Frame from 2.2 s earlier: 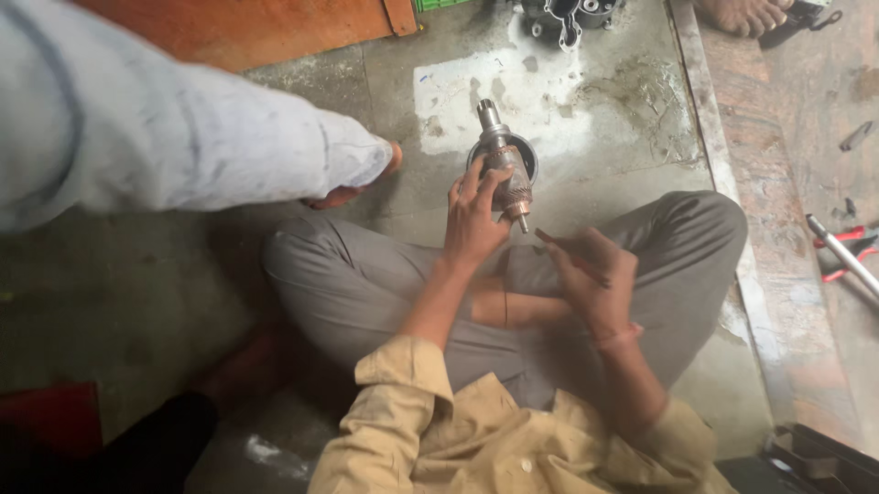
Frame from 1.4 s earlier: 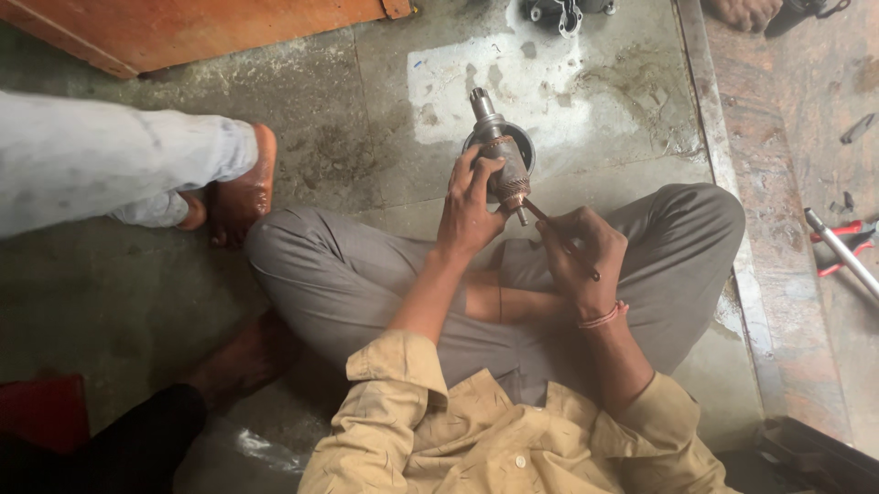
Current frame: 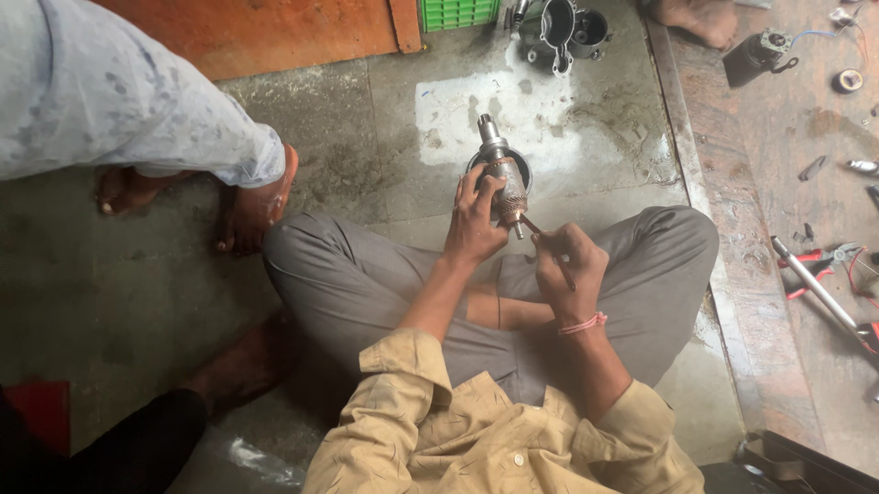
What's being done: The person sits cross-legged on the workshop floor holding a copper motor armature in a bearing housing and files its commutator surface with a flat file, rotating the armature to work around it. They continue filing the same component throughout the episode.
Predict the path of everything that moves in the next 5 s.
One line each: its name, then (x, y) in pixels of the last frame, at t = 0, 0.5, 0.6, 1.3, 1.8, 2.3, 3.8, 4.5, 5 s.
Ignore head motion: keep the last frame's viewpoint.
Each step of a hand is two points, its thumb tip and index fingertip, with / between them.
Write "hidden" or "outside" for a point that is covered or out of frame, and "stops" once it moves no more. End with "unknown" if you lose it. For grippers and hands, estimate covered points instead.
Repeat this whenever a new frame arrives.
red flat file blade: (552, 247) (539, 254) (539, 254) (537, 259) (533, 257) (533, 265) (545, 256) (554, 262) (543, 254)
left hand: (520, 212)/(504, 175) (517, 210)/(507, 169) (515, 209)/(514, 161) (520, 211)/(525, 167) stops
right hand: (538, 236)/(546, 244) (530, 234)/(541, 241) (530, 235)/(541, 242) (531, 237)/(537, 244) (530, 243)/(532, 247) (525, 244)/(528, 246) (531, 239)/(540, 243) (539, 242)/(548, 246) (532, 237)/(540, 240)

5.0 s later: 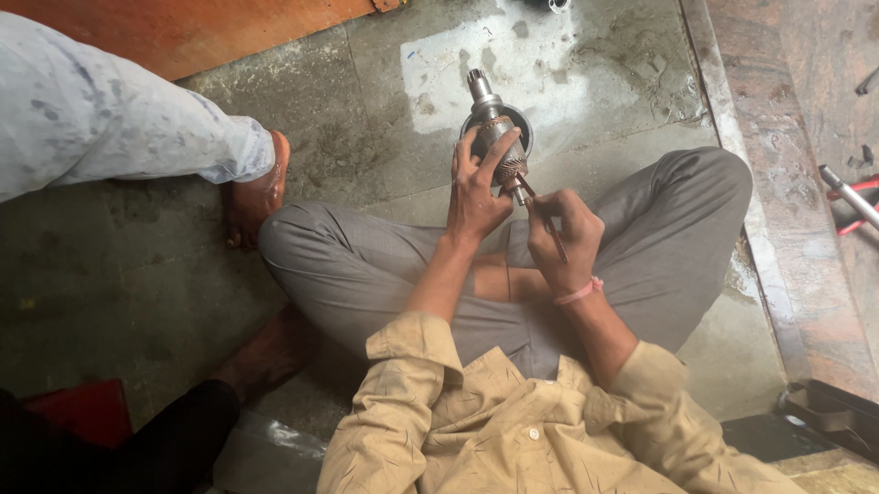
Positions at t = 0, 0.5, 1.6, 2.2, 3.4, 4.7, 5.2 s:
left hand: (512, 181)/(518, 128) (517, 178)/(518, 129) (516, 177)/(519, 127) (513, 179)/(520, 128) (505, 191)/(517, 128) (521, 184)/(529, 156) (518, 179)/(528, 152)

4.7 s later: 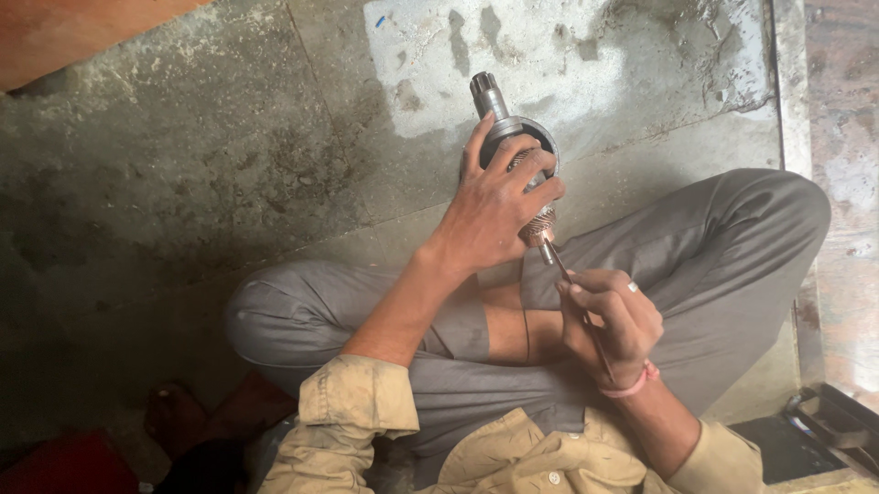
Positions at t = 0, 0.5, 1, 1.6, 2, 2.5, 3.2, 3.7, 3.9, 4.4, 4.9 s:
red flat file blade: (580, 309) (581, 305) (580, 304) (581, 303) (581, 310) (601, 296) (587, 311) (588, 307) (578, 305) stops

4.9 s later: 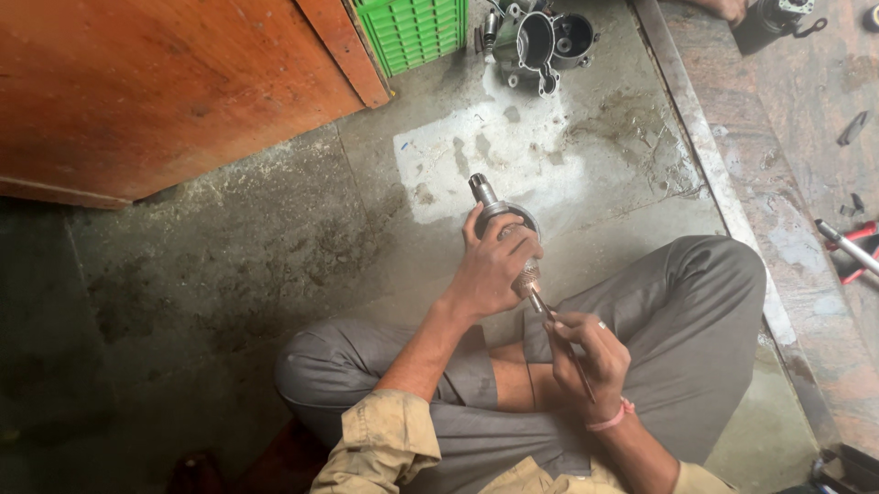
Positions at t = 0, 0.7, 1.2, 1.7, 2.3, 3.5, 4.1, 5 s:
red flat file blade: (567, 343) (575, 339) (576, 343) (579, 330) (598, 333) (603, 325) (585, 335) (567, 339)
right hand: (548, 322)/(562, 329) (554, 317)/(569, 324) (555, 323)/(571, 322) (558, 315)/(570, 315) (566, 317)/(568, 309) (578, 311)/(582, 304) (560, 318)/(576, 320) (549, 320)/(568, 328)

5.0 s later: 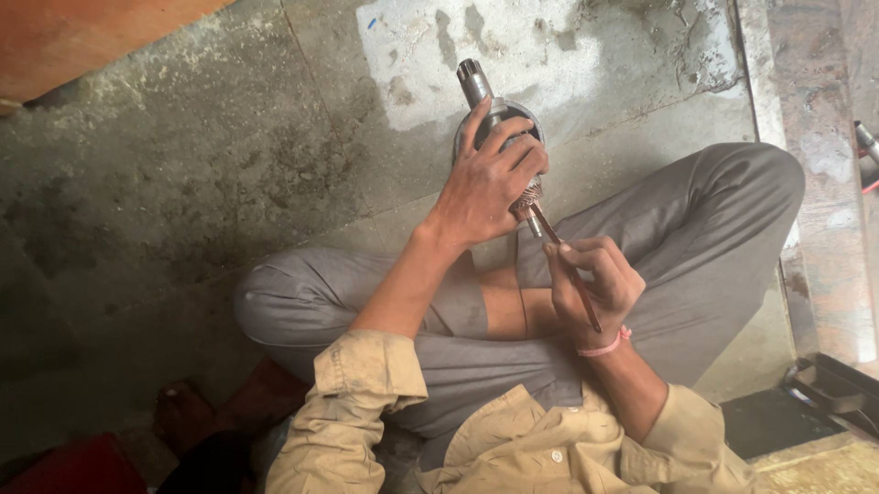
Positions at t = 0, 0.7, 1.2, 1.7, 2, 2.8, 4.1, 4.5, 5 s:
red flat file blade: (570, 269) (658, 273) (585, 279) (609, 304) (563, 238) (546, 220) (550, 216) (548, 213) (550, 223)
right hand: (550, 248)/(573, 258) (626, 250)/(627, 247) (622, 378)/(576, 256) (626, 338)/(629, 238) (567, 243)/(571, 238) (546, 223)/(561, 235) (558, 224)/(568, 229) stops

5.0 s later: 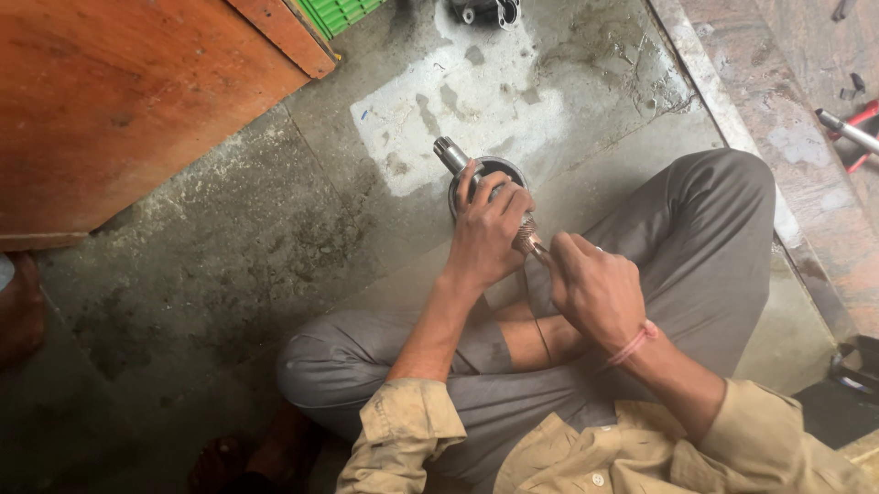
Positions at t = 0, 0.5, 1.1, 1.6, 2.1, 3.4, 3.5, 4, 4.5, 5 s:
red flat file blade: (545, 254) (543, 248) (543, 249) (542, 246) (542, 246) (588, 258) (583, 258) (581, 259) (568, 261) (559, 255)

